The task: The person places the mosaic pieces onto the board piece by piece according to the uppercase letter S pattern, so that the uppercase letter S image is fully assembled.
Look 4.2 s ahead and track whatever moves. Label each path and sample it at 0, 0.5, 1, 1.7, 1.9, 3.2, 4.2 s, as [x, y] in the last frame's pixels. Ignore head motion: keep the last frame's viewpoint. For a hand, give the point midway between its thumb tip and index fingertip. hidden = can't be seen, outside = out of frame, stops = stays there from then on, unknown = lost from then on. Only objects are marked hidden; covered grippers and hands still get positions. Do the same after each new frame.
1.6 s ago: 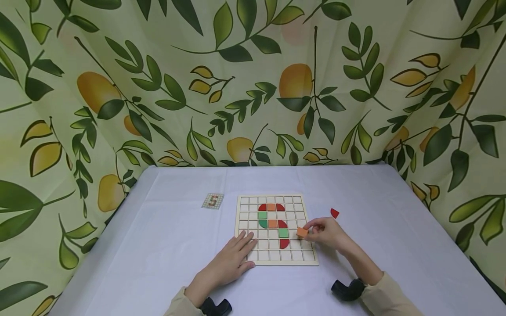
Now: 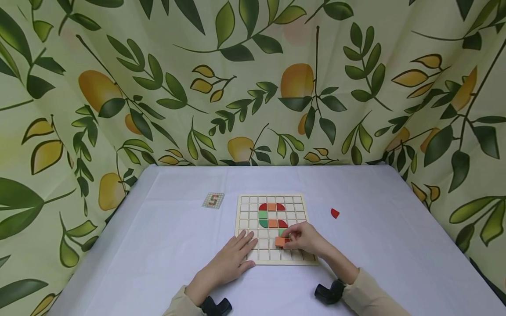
right hand: [284, 246] [281, 246] [279, 247] [278, 246] [278, 246] [299, 232] [325, 219]

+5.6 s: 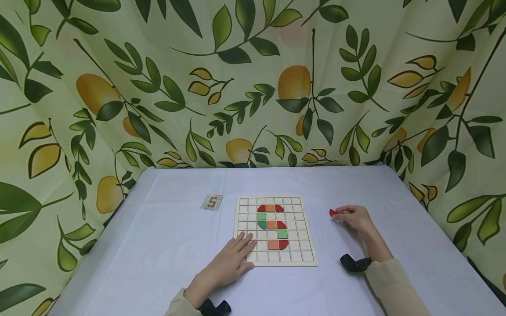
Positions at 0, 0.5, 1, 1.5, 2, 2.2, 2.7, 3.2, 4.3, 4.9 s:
red quarter-circle mosaic tile: [333, 212] [333, 213] [332, 214] [323, 217] [314, 221] [311, 222] [305, 225] [300, 228] [286, 237] [280, 240]
right hand: [339, 218] [340, 219] [340, 219] [330, 221] [320, 224] [317, 226] [310, 229] [305, 232] [291, 241] [283, 245]

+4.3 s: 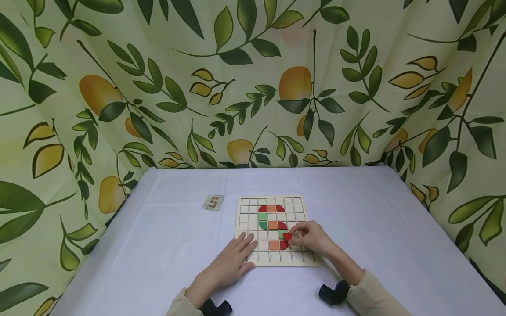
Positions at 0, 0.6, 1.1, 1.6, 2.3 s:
red quarter-circle mosaic tile: [287, 237] [281, 241] [275, 242] [271, 244] hidden
right hand: [292, 241] [284, 246] [279, 247] [274, 249] unknown

